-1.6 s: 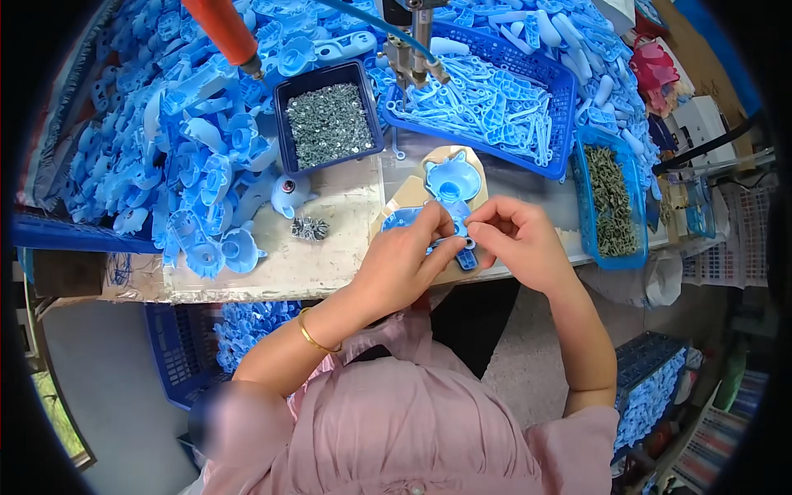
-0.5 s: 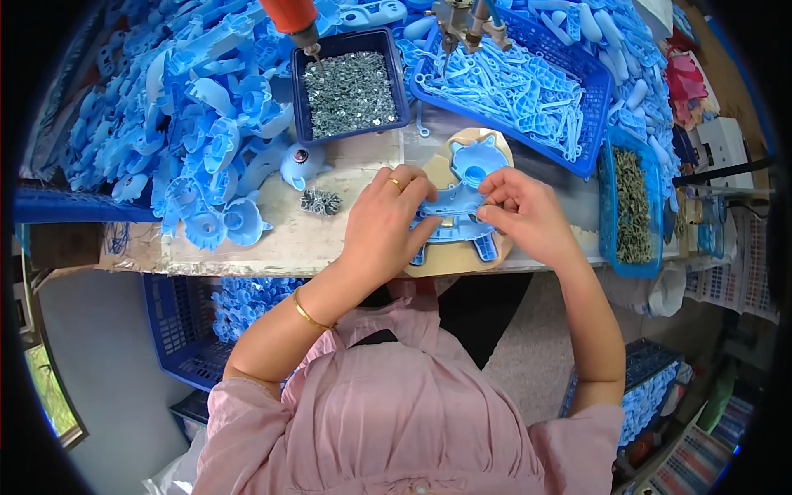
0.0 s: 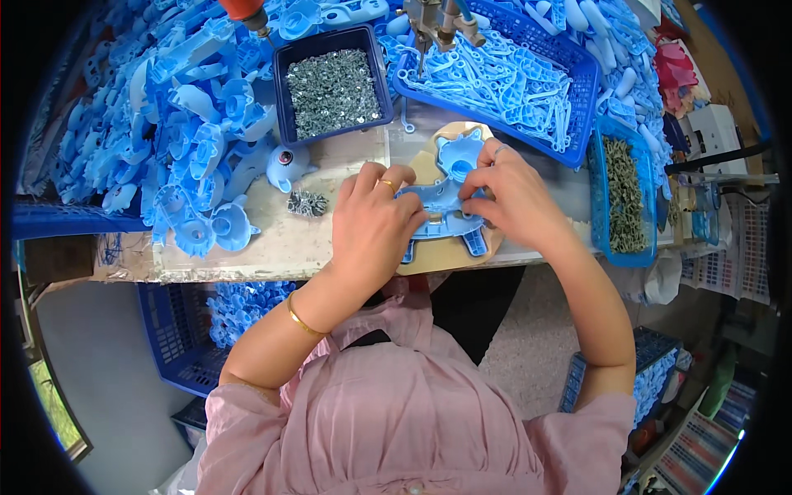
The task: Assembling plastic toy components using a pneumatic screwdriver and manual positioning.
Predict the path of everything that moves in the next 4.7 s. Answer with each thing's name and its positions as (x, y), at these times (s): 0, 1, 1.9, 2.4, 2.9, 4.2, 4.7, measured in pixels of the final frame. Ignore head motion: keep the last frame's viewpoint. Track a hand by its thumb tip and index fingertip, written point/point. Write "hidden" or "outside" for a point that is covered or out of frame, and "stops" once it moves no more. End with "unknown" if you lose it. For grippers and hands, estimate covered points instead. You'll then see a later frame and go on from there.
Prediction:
orange electric screwdriver: (244, 7) outside (469, 11) (470, 38) (445, 93) hidden hidden
black pneumatic screwdriver with metal nozzle: (433, 20) (433, 20) hidden hidden hidden outside (623, 43)
left hand: (418, 214)/(409, 212) (347, 117)/(342, 112) (415, 187)/(401, 177) (418, 203)/(406, 193) (426, 246)/(406, 179) (420, 234)/(419, 194) (449, 242)/(453, 222)
right hand: (470, 206)/(469, 197) (304, 7)/outside (360, 88)/(357, 59) (373, 124)/(367, 84) (391, 149)/(388, 121) unknown

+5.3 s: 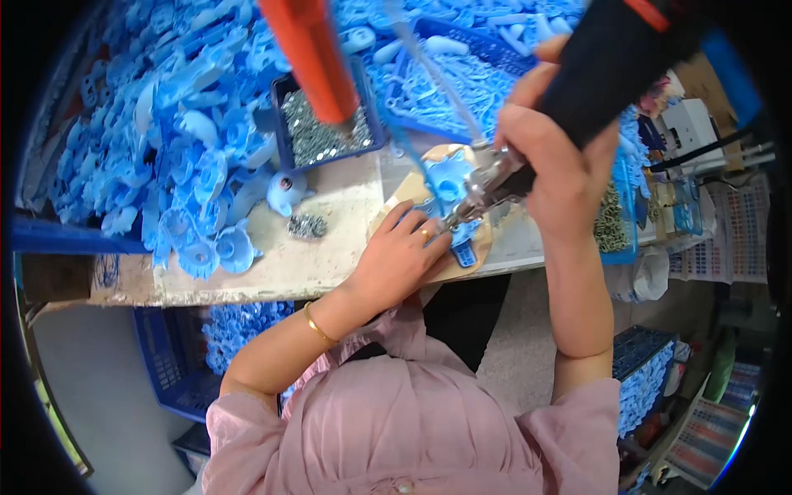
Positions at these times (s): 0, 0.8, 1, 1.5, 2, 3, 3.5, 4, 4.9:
black pneumatic screwdriver with metal nozzle: (584, 89) outside stops
blue toy leg piece: hidden (567, 63) (583, 70) (471, 227) (426, 252) (413, 254) (397, 248) (395, 248) (394, 260)
blue toy leg piece: hidden hidden hidden hidden hidden hidden hidden (470, 88) (456, 245)
left hand: (438, 255)/(443, 240) (230, 375)/(210, 338) (285, 359)/(271, 311) (460, 248)/(470, 196) (422, 268)/(428, 244) (408, 274)/(414, 247) (390, 280)/(402, 259) (398, 281)/(402, 254) (155, 135)/(130, 122)
right hand: (514, 100)/(539, 40) (565, 70)/(580, 65) (584, 79)/(595, 72) (478, 235)/(472, 213) (554, 68)/(551, 57) (481, 61)/(484, 56) (499, 65)/(499, 61) (491, 104)/(490, 97) (453, 230)/(441, 218)

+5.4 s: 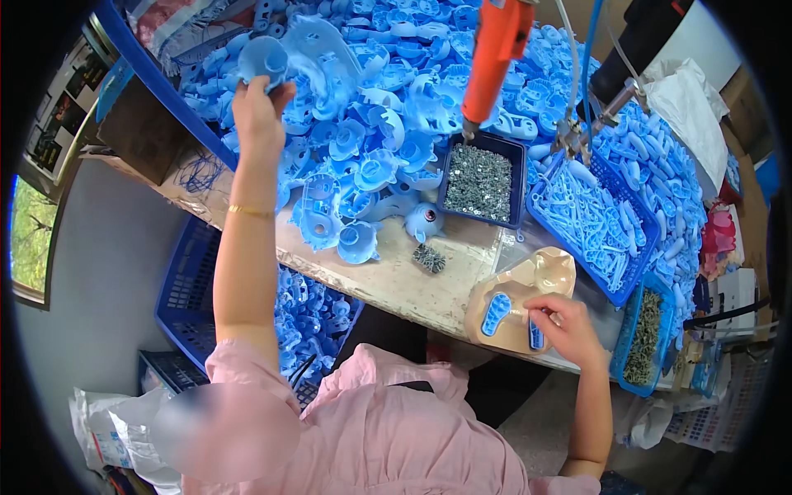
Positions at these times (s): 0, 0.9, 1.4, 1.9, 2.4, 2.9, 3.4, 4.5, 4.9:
blue toy animal half shell: (303, 56) (528, 295) (527, 299) (529, 302) stops
thin blue plastic link rod: hidden hidden hidden hidden (615, 271) (547, 323) (545, 320) (546, 324) (520, 303)
small metal spring: hidden hidden hidden hidden hidden hidden (638, 341) (553, 325) (541, 308)
left hand: (271, 75)/(275, 72) (486, 327)/(508, 270) (484, 327)/(508, 274) (490, 325)/(514, 281) (498, 330)/(521, 297) (528, 331)/(551, 303) (534, 327)/(534, 320) (539, 338)/(537, 325) (504, 309)/(519, 274)
right hand: (531, 317)/(527, 307) (513, 330)/(514, 310) (518, 336)/(509, 314) (618, 259)/(617, 251) (611, 275)/(615, 267) (563, 326)/(559, 313) (642, 327)/(641, 330) (553, 333)/(550, 323) (541, 313)/(545, 298)

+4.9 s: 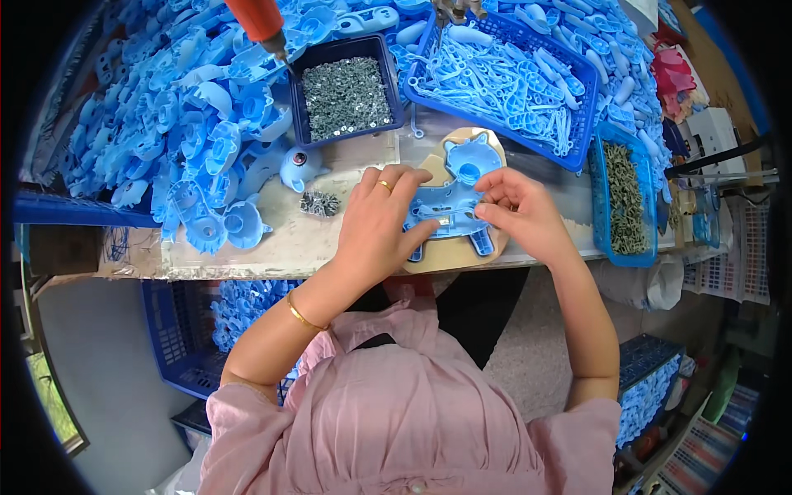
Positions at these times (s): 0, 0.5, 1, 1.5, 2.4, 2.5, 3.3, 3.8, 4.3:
orange electric screwdriver: (257, 17) (257, 17) (257, 17) outside (433, 7) (440, 14) (465, 85) (465, 104) (386, 36)
blue toy animal half shell: (453, 203) (453, 203) (441, 207) (447, 204) (447, 204) (447, 204) (442, 214) (442, 216) (445, 206)
left hand: (429, 223)/(426, 177) (426, 219)/(422, 206) (432, 211)/(424, 201) (331, 125)/(331, 126) (404, 177)/(386, 167) (409, 188)/(390, 177) (432, 243)/(412, 175) (430, 243)/(415, 181) (428, 231)/(399, 167)
right hand: (479, 211)/(478, 191) (478, 214)/(472, 202) (419, 173)/(423, 126) (285, 26)/outside (353, 66)/(351, 42) (356, 76)/(350, 51) (396, 141)/(397, 115) (404, 150)/(410, 135) (342, 89)/(357, 54)

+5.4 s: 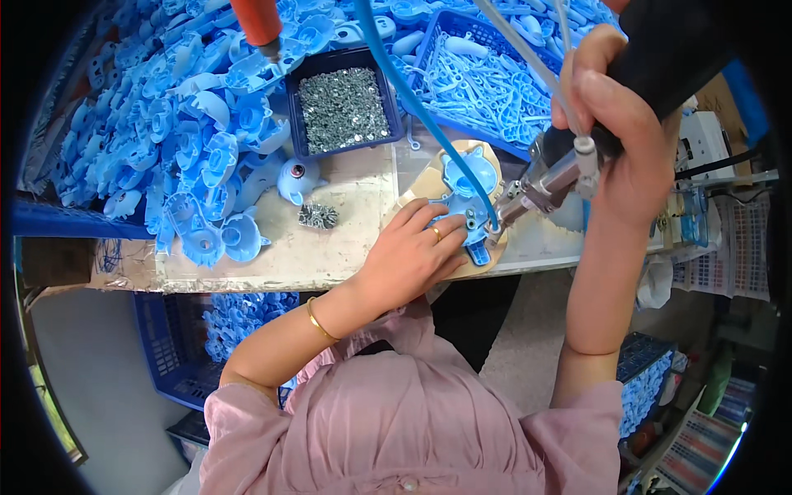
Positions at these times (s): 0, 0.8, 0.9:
black pneumatic screwdriver with metal nozzle: (631, 89) (587, 25) (582, 16)

